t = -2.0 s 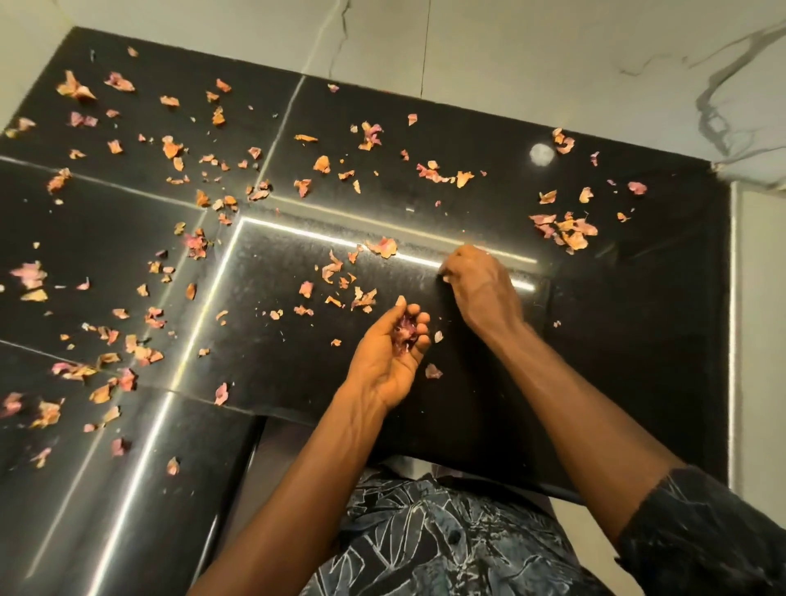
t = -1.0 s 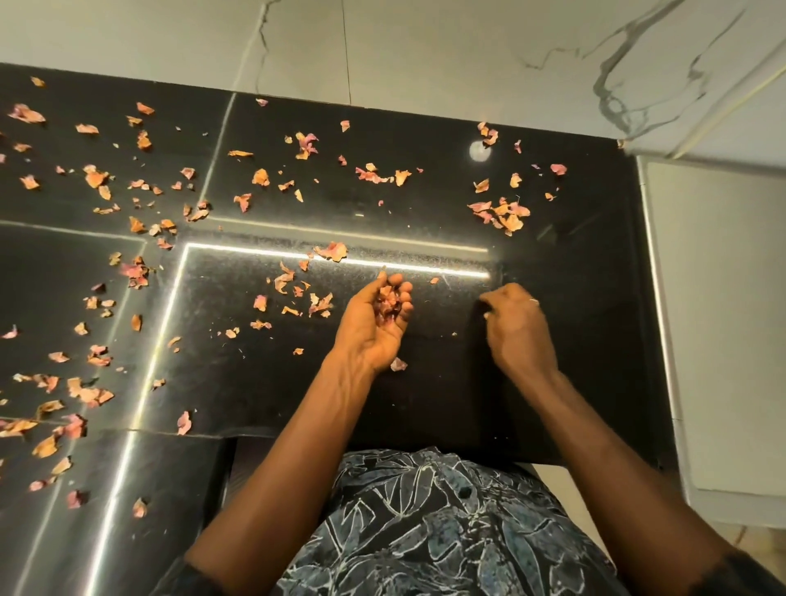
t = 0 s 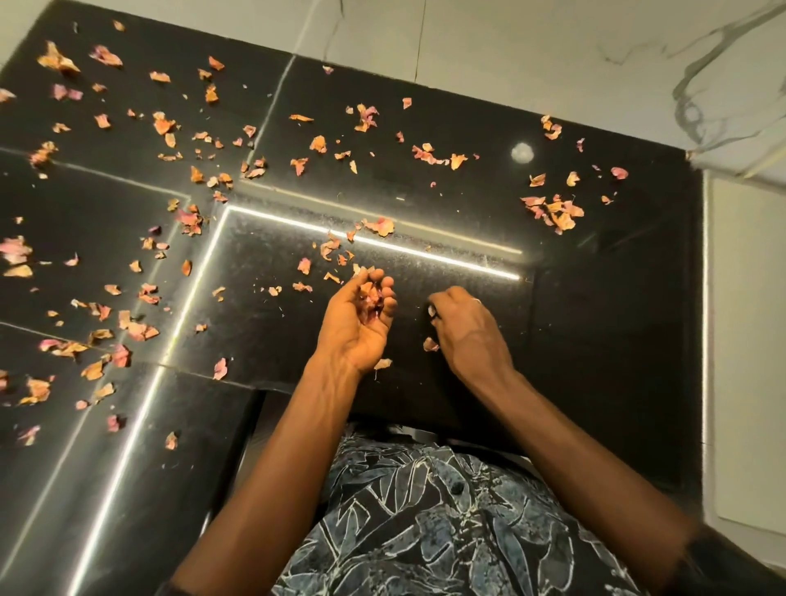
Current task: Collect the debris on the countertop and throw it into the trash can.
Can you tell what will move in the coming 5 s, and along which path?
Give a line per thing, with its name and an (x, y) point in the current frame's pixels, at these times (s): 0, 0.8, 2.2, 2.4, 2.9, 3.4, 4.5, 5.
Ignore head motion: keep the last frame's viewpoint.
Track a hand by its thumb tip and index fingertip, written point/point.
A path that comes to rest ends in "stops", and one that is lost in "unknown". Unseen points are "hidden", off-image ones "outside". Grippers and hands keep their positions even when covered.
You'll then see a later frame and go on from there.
handful of dried onion peels: (370, 299) (372, 300) (408, 309) (394, 316) (363, 418) (347, 446) (303, 331) (303, 337)
left hand: (371, 271)/(385, 275) (372, 275)/(386, 280) (413, 279)/(427, 282) (400, 285)/(412, 290) (359, 382)/(374, 388) (339, 411)/(353, 419) (308, 300)/(316, 303) (313, 307)/(326, 314)
right hand: (439, 327)/(433, 312) (460, 281)/(451, 279) (421, 292)/(410, 281) (474, 285)/(466, 274) (433, 352)/(433, 348) (470, 326)/(462, 325) (397, 337)/(384, 334) (324, 319)/(305, 304)

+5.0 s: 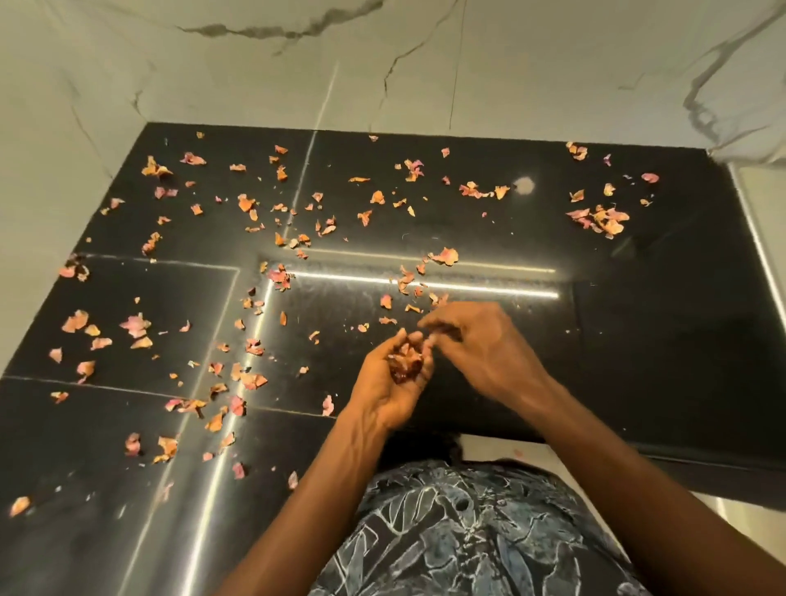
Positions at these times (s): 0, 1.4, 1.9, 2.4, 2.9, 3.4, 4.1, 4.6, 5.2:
handful of dried onion peels: (405, 361) (399, 333) (384, 350) (389, 352) (366, 358) (373, 369) (367, 371) (355, 379) (357, 380)
left hand: (410, 333)/(424, 337) (405, 308)/(418, 310) (387, 324)/(402, 321) (387, 323)/(406, 322) (366, 331)/(379, 333) (373, 343)/(389, 342) (370, 342)/(383, 344) (355, 351)/(372, 350) (361, 352)/(372, 352)
right hand: (434, 336)/(415, 326) (428, 283)/(424, 265) (449, 297)/(439, 297) (407, 301)/(395, 296) (436, 331)/(427, 330) (446, 335)/(436, 339) (391, 313)/(383, 303) (411, 309)/(396, 307) (409, 295)/(394, 282)

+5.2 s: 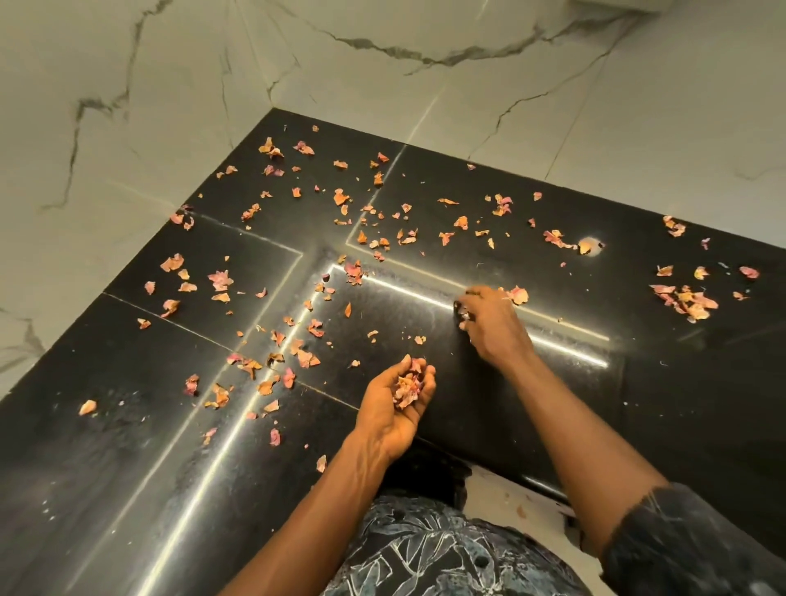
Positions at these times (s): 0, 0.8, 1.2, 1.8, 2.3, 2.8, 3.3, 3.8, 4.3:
handful of dried onion peels: (408, 387) (397, 384) (371, 371) (347, 379) (344, 368) (359, 375) (433, 375) (460, 369) (425, 355)
left hand: (417, 362)/(428, 365) (406, 355)/(422, 349) (374, 342)/(382, 341) (349, 351)/(359, 350) (348, 340)/(358, 338) (364, 347)/(373, 346) (440, 349)/(449, 348) (453, 338)/(480, 334) (420, 330)/(447, 326)
right hand: (471, 322)/(460, 305) (407, 372)/(393, 371) (496, 344)/(493, 339) (423, 352)/(408, 335) (443, 363)/(433, 362) (442, 382)/(439, 383) (474, 361)/(472, 356) (475, 366)/(468, 357) (519, 303)/(505, 299)

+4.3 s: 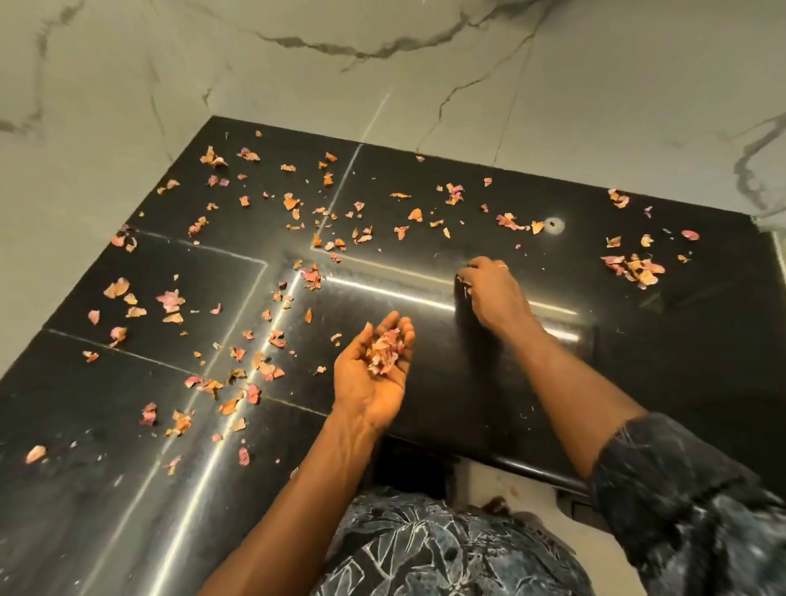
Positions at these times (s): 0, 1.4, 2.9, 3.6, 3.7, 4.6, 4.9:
handful of dried onion peels: (386, 351) (556, 344) (571, 319) (576, 317) (576, 318) (555, 315) (563, 310)
left hand: (378, 327)/(404, 320) (560, 322)/(581, 316) (571, 299)/(595, 298) (577, 302)/(596, 297) (575, 301)/(594, 299) (543, 290)/(579, 291) (556, 288)/(578, 284)
right hand: (477, 289)/(464, 286) (660, 299)/(661, 279) (629, 316)/(618, 318) (621, 276)/(614, 274) (617, 285)/(607, 283) (580, 309)/(569, 295) (661, 256)/(661, 242)

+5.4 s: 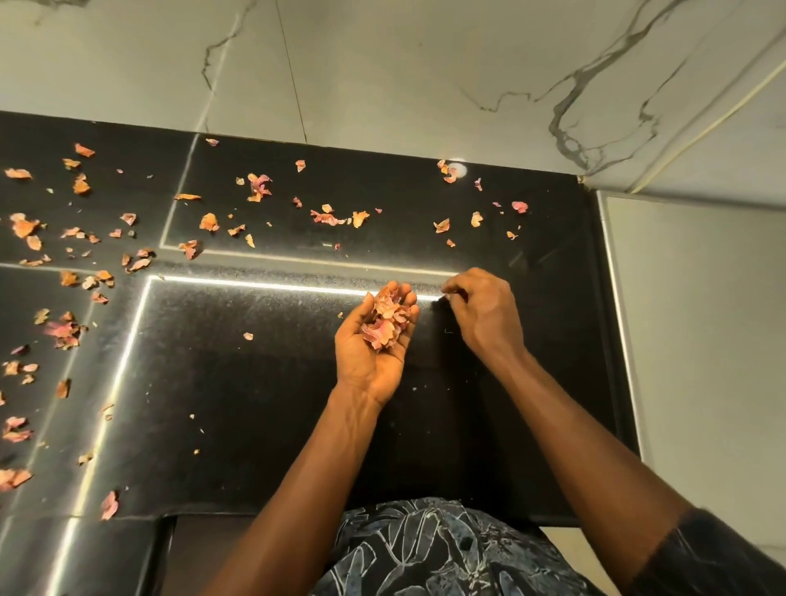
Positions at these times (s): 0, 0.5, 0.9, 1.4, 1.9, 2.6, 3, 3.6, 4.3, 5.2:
handful of dried onion peels: (386, 321) (399, 317) (401, 326) (408, 318) (399, 314) (397, 323) (386, 327) (392, 330) (388, 317) (392, 296)
left hand: (376, 300)/(399, 290) (391, 292)/(415, 284) (395, 299)/(420, 296) (401, 293)/(424, 288) (396, 285)/(416, 283) (392, 294)/(412, 292) (382, 299)/(400, 297) (392, 304)/(410, 302) (384, 286)/(405, 287) (389, 269)/(408, 263)
right hand: (456, 291)/(445, 290) (471, 249)/(464, 238) (512, 237)/(512, 220) (455, 314)/(445, 305) (463, 234)/(457, 225) (446, 248)/(447, 247) (447, 288)/(439, 283) (461, 251)/(456, 239) (457, 184)/(448, 178) (400, 274)/(384, 245)

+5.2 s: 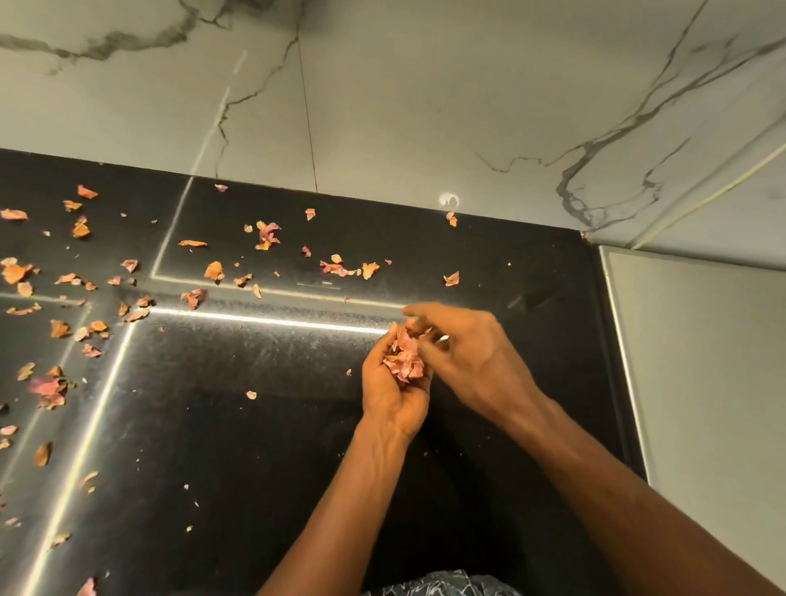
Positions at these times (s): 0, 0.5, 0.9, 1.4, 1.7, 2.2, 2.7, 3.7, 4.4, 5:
handful of dried onion peels: (404, 356) (397, 371) (389, 372) (388, 388) (383, 384) (347, 386) (331, 393) (321, 394) (341, 379) (316, 387)
left hand: (402, 328)/(421, 322) (390, 343)/(410, 336) (385, 345)/(404, 340) (381, 360)/(404, 352) (374, 361)/(400, 347) (337, 363)/(362, 348) (319, 367)/(344, 353) (311, 369)/(336, 356) (330, 362)/(355, 347) (303, 367)/(328, 345)
right hand: (417, 340)/(401, 310) (454, 241)/(443, 219) (448, 296)/(444, 296) (410, 388)/(396, 376) (400, 376)/(387, 358) (433, 363)/(423, 363) (383, 276)/(370, 268) (406, 373)/(397, 371) (356, 413)/(331, 399) (353, 285)/(346, 268)

